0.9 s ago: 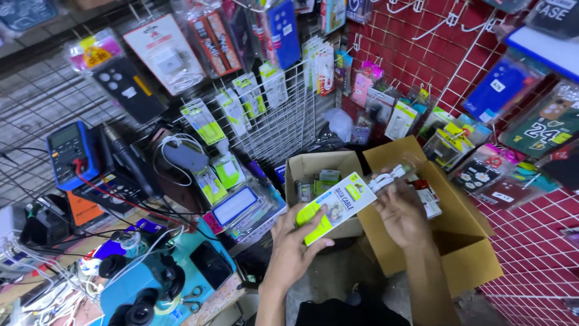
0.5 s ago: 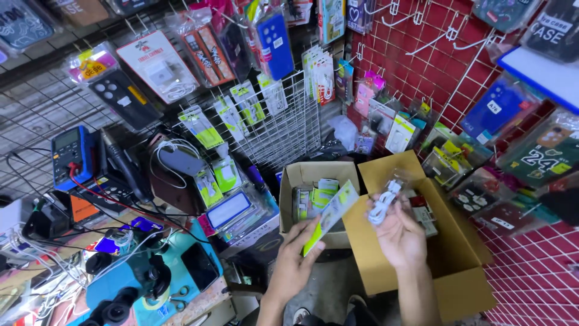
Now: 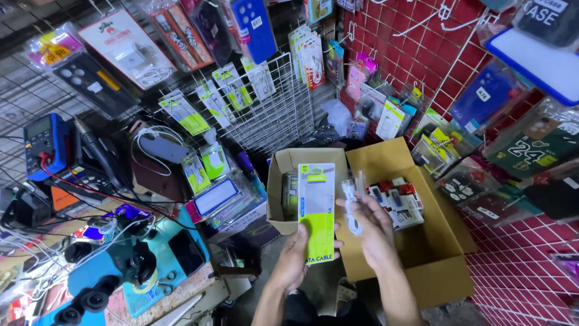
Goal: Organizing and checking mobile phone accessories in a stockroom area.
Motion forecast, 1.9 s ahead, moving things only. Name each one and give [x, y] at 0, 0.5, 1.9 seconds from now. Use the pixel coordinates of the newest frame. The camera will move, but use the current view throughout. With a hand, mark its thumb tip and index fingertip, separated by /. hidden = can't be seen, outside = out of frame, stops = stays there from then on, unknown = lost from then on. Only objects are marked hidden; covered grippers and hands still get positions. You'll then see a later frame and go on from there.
green and white data cable box: [317, 214] [296, 213] [213, 184]
coiled white cable in clear tray: [353, 205] [311, 203] [218, 187]
left hand: [300, 223]/[328, 221] [271, 224]/[305, 230] [221, 207]/[226, 196]
right hand: [354, 206]/[352, 195] [310, 208]/[322, 203] [214, 194]/[223, 191]

